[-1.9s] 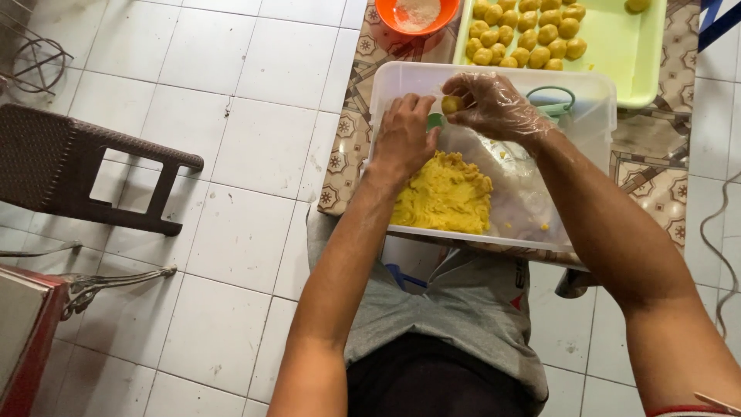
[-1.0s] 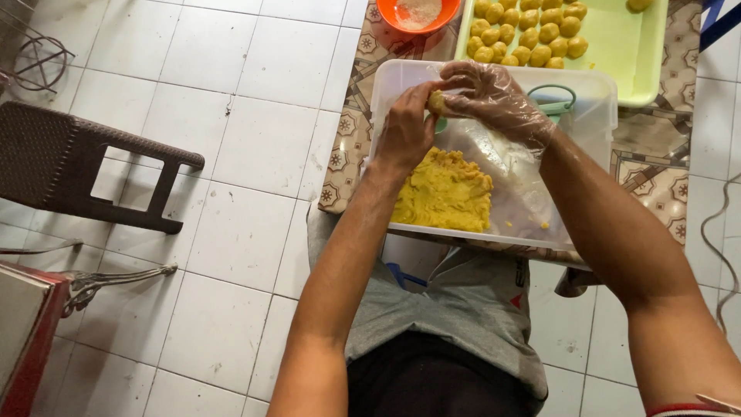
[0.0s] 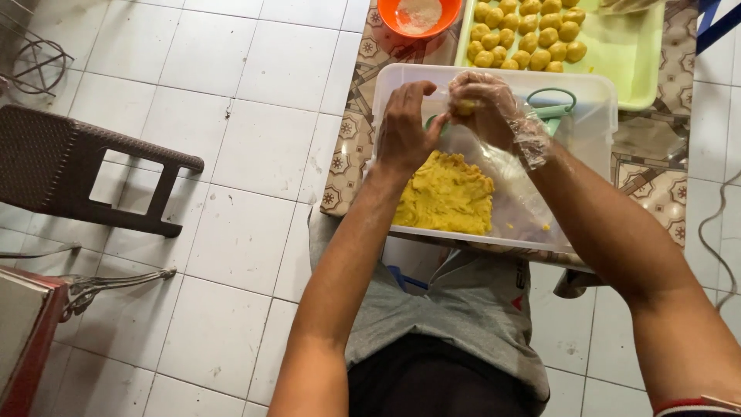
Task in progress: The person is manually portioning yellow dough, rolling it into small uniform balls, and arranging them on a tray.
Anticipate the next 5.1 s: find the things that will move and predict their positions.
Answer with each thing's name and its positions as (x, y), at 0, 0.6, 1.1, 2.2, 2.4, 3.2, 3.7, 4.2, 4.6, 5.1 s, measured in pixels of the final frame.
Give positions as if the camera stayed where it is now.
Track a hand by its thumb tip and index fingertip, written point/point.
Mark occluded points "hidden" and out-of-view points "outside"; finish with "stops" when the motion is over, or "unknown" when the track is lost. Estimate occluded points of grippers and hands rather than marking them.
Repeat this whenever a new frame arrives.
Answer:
small yellow dough ball: (465, 105) (457, 94) hidden hidden hidden hidden (467, 84) stops
left hand: (447, 118)/(434, 89) (429, 109)/(426, 102) (429, 105)/(427, 103) (432, 113)/(430, 105) (432, 111)/(430, 106) (433, 115)/(431, 112) (434, 115)/(431, 114) (435, 118)/(432, 117) stops
right hand: (454, 93)/(455, 95) (447, 111)/(442, 85) (469, 67)/(475, 97) (467, 66)/(472, 84) (469, 62)/(471, 93) (462, 58)/(475, 92) (463, 65)/(462, 90) (459, 74)/(457, 85) (460, 86)/(483, 111) (456, 104)/(442, 77)

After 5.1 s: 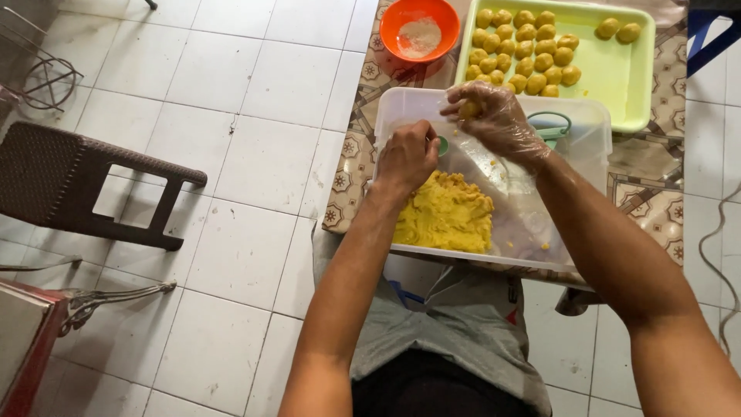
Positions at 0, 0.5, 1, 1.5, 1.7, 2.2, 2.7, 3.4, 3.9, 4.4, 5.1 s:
small yellow dough ball: (469, 109) (474, 115) (480, 121) (492, 114) (498, 111) (515, 100) (524, 152) (533, 151) (537, 193) (496, 196) (507, 190)
left hand: (438, 142)/(433, 143) (440, 140)/(430, 123) (439, 139)/(430, 127) (438, 140)/(431, 129) (436, 138)/(431, 128) (554, 268)/(528, 189) (498, 254)/(489, 262) (479, 266)/(484, 250) (445, 182)/(436, 178) (447, 180)/(437, 179) (432, 172)/(427, 174)
right hand: (455, 127)/(442, 101) (460, 113)/(453, 111) (487, 91)/(476, 123) (486, 84)/(473, 121) (473, 92)/(470, 116) (600, 78)/(548, 42) (592, 128)/(558, 82) (557, 106)/(548, 134) (564, 153)/(562, 173) (510, 170)/(498, 177) (541, 157)/(521, 158)

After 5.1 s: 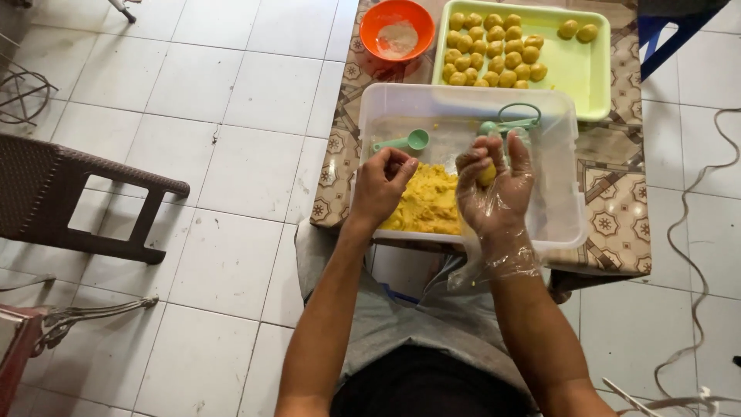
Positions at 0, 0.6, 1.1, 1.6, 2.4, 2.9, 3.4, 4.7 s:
small yellow dough ball: (485, 173) (493, 180) (499, 185) (507, 157) (497, 196) (500, 198) (544, 191) (671, 240)
left hand: (415, 160)/(410, 163) (413, 159)/(410, 162) (416, 161)/(411, 164) (415, 162)/(411, 165) (414, 166)/(411, 170) (417, 169)/(411, 172) (324, 131)/(377, 141) (256, 4)/(334, 106)
right hand: (515, 140)/(497, 140) (493, 143)/(501, 182) (511, 146)/(511, 177) (520, 148)/(511, 141) (505, 172)/(490, 170) (510, 168)/(506, 195) (574, 157)/(558, 160) outside/(683, 245)

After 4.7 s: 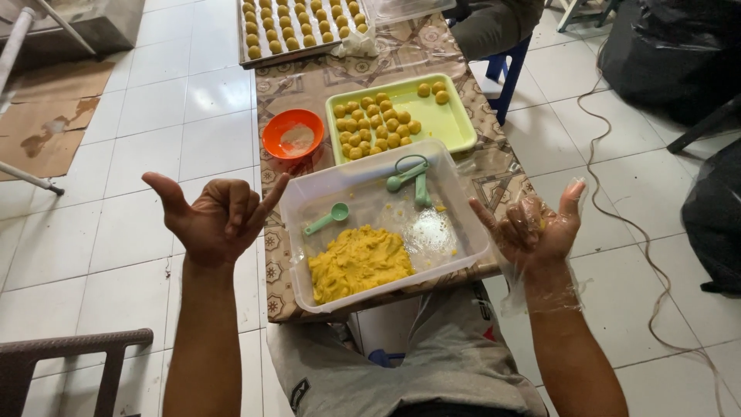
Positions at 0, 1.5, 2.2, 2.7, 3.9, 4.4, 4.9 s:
small yellow dough ball: (540, 225) (459, 230) (437, 230) (423, 229) (443, 213) (450, 203) (486, 211)
left hand: (143, 181)/(233, 225) (346, 370)/(381, 404) (331, 292)/(359, 309) (389, 284)/(371, 278) (359, 228)/(284, 200) (401, 217)/(347, 159) (370, 227)/(368, 188)
right hand: (575, 181)/(546, 227) (478, 194)/(467, 223) (507, 182)/(490, 234) (435, 205)/(419, 207) (422, 222)/(414, 180) (423, 214)/(414, 181) (461, 199)/(498, 140)

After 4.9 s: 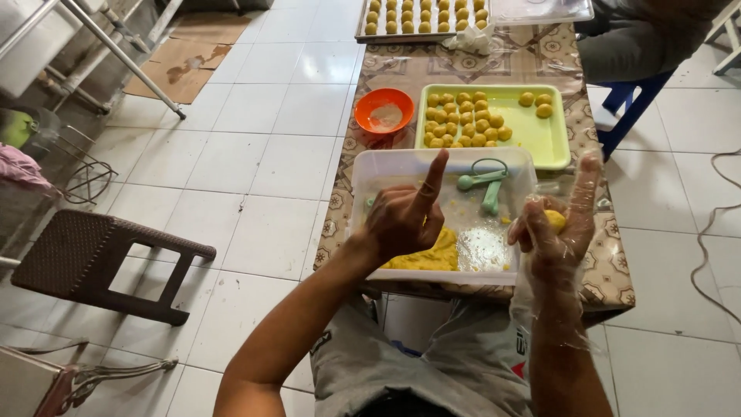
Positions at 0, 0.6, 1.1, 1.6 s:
small yellow dough ball: (552, 221) (527, 234) (460, 202) hidden
left hand: (430, 206)/(441, 165) (379, 221)/(389, 248) (368, 224)/(380, 266) (351, 224)/(356, 264)
right hand: (530, 201)/(589, 155) (584, 232)/(514, 251) (461, 177)/(453, 181) (475, 189)/(486, 174)

